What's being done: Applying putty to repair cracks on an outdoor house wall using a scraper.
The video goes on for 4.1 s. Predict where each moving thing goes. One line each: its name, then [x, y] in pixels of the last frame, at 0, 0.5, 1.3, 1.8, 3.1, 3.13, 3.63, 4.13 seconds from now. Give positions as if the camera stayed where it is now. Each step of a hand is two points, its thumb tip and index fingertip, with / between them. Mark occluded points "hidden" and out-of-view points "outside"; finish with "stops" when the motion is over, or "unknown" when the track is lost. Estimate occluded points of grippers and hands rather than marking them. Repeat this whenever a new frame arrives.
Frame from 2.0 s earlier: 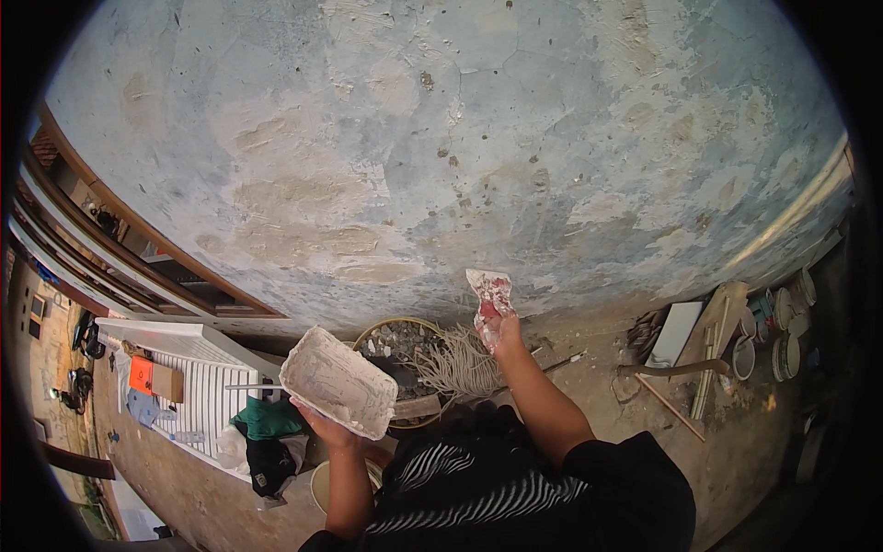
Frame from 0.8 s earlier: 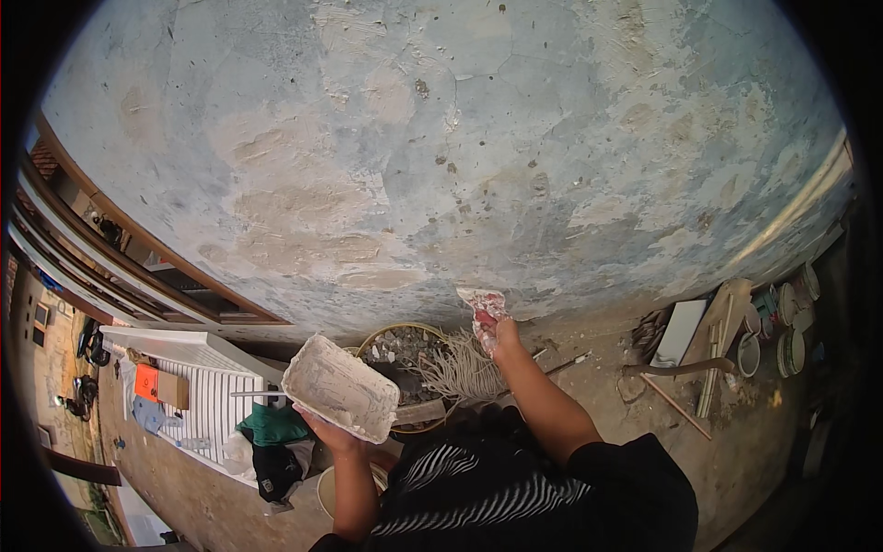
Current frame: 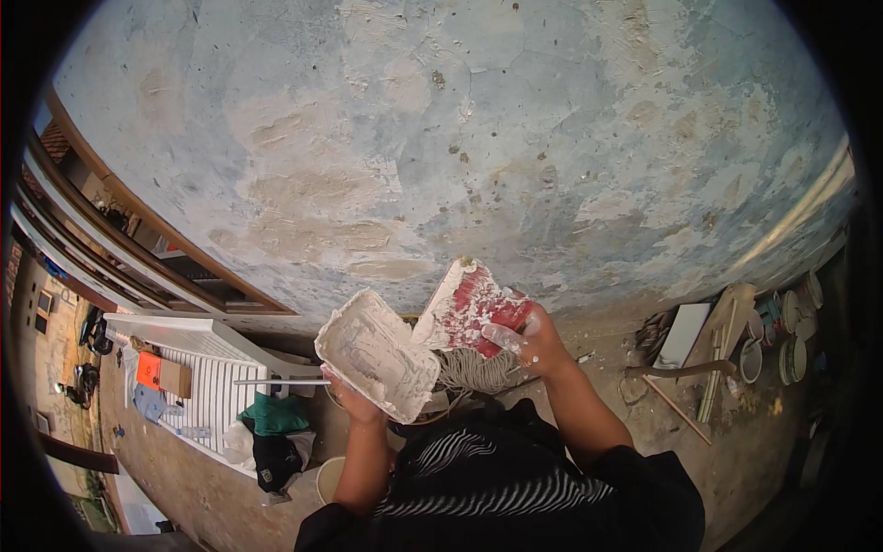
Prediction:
rectangular plastic putty tub: [377, 356] [374, 355] [349, 378] [371, 360] [348, 380] stops
red putty scraper: [469, 309] [461, 328] [438, 356] [448, 355] [488, 295] stops
left hand: [319, 368]/[340, 330] [319, 390]/[334, 319] [295, 393]/[312, 329] [332, 339]/[341, 304] [310, 406]/[312, 373] stops
right hand: [488, 329]/[483, 302] [483, 352]/[478, 321] [464, 375]/[452, 345] [472, 353]/[458, 335] [501, 295]/[490, 290] [502, 295]/[490, 290] [509, 282]/[497, 280] [506, 287]/[493, 285]

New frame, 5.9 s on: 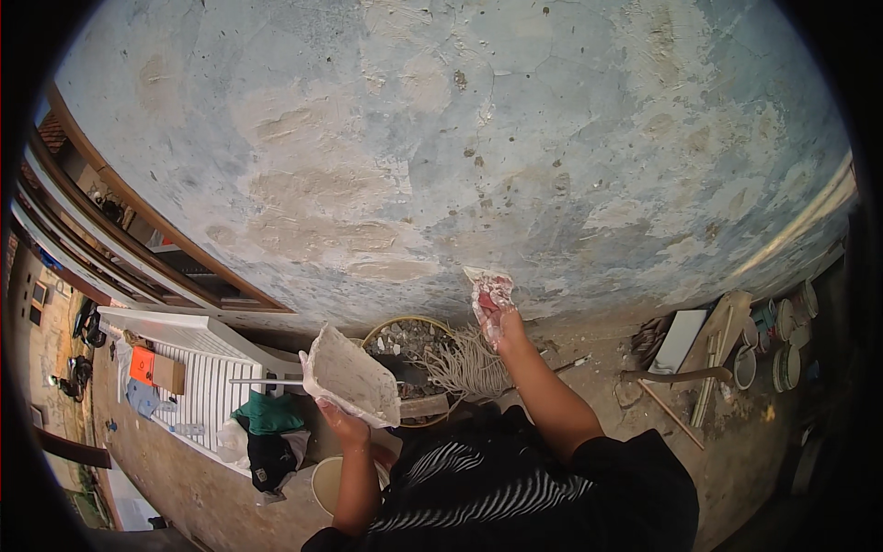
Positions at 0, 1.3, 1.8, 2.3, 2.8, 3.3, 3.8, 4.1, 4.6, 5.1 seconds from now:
rectangular plastic putty tub: hidden [357, 373] [376, 363] [396, 366] [400, 376] [398, 377] [411, 374] [409, 373] [406, 371] [415, 365]
red putty scraper: [490, 290] [498, 282] [535, 321] [568, 319] [567, 316] [570, 319] [551, 313] [547, 335] [579, 316] [567, 305]
right hand: [496, 294]/[490, 287] [502, 297]/[496, 291] [539, 327]/[532, 321] [566, 326]/[565, 315] [564, 313]/[561, 307] [574, 319]/[570, 313] [548, 316]/[545, 311] [547, 333]/[544, 329] [578, 323]/[577, 318] [570, 325]/[572, 315]

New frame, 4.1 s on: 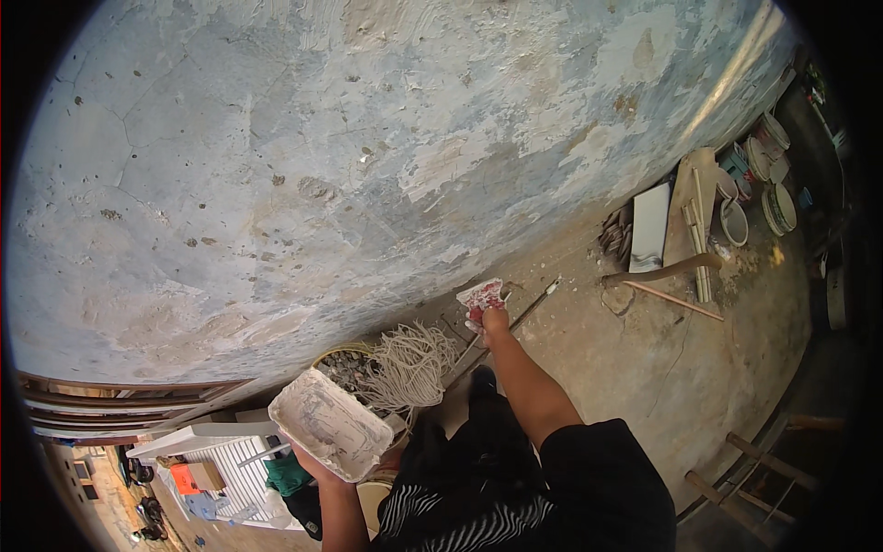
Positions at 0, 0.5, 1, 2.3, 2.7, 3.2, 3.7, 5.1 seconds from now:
rectangular plastic putty tub: [324, 431] [318, 432] [323, 424] [301, 426] [302, 420] [298, 418] [302, 407] hidden
red putty scraper: [481, 299] [504, 267] [481, 266] [467, 245] [462, 243] [466, 235] [473, 252] [499, 251]
right hand: [480, 298]/[476, 293] [506, 276]/[504, 270] [493, 286]/[491, 274] [469, 267]/[483, 247] [457, 264]/[475, 241] [457, 256]/[477, 231] [477, 270]/[487, 249] [519, 258]/[521, 229]

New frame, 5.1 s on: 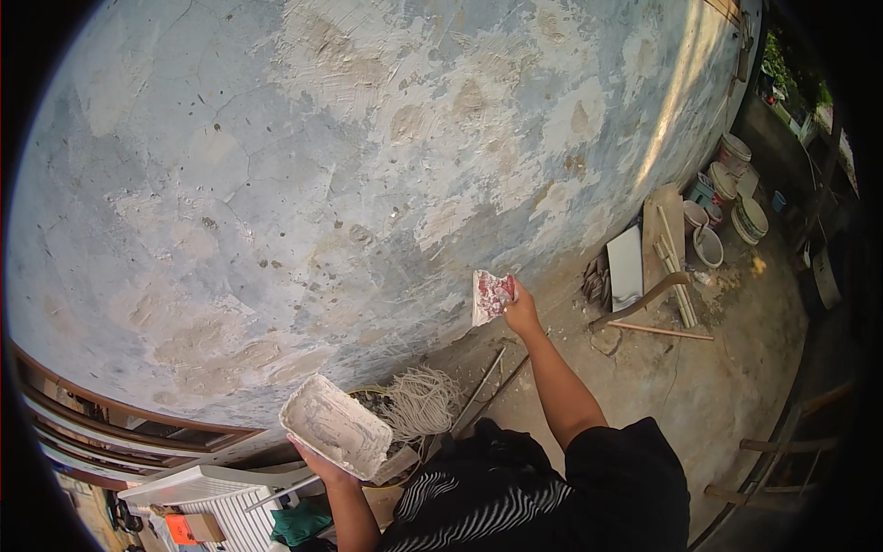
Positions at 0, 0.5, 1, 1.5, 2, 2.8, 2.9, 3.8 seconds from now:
rectangular plastic putty tub: hidden [340, 427] [340, 432] [353, 421] [344, 430] [329, 443] [332, 440] hidden
red putty scraper: [491, 297] [483, 304] [484, 293] [471, 294] [479, 288] [486, 293] stops
right hand: [507, 300]/[507, 277] [499, 301]/[500, 283] [498, 291]/[495, 281] [485, 299]/[478, 295] [492, 294]/[484, 286] [500, 298]/[506, 277] stops

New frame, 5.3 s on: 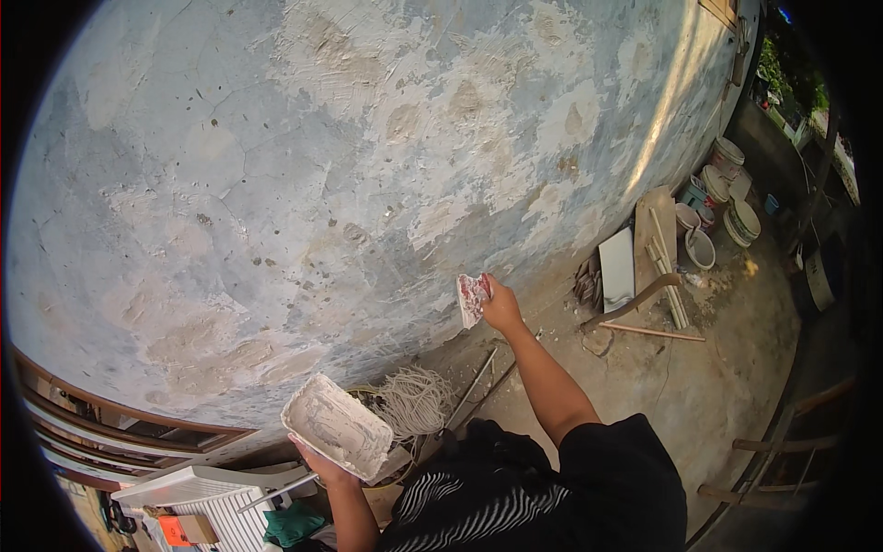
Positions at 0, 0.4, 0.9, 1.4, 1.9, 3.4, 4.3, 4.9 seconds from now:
rectangular plastic putty tub: [337, 426] [330, 427] [330, 424] [330, 421] [333, 422] [327, 446] [330, 442] [320, 466]
red putty scraper: [473, 298] [483, 287] [481, 286] [480, 287] [487, 297] [500, 276] [486, 280] [466, 288]
right hand: [489, 296]/[488, 275] [492, 287]/[498, 271] [497, 288]/[501, 268] [495, 289]/[495, 270] [499, 290]/[502, 270] [518, 275]/[520, 257] [500, 283]/[502, 263] [473, 292]/[476, 276]

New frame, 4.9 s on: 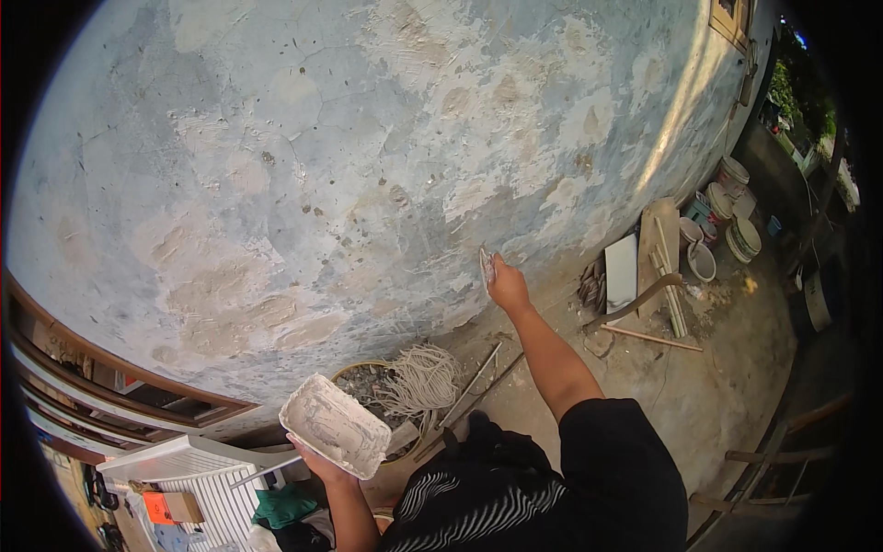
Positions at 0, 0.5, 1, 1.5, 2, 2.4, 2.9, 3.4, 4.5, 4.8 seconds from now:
rectangular plastic putty tub: [335, 426] [331, 475] [369, 443] [411, 407] [446, 378] [455, 348] [442, 347] [422, 343] [420, 338] [423, 335]
red putty scraper: [487, 269] [499, 316] [525, 338] [504, 273] [502, 270] [499, 268] [503, 262] [501, 266] [500, 256] [497, 259]
left hand: [289, 435]/[304, 403] [287, 487]/[297, 455] unknown
right hand: [493, 273]/[496, 259] [510, 310]/[511, 297] [536, 334]/[537, 318] [515, 273]/[515, 254] [508, 272]/[509, 260] [507, 275]/[505, 258] [511, 268]/[510, 249] stops

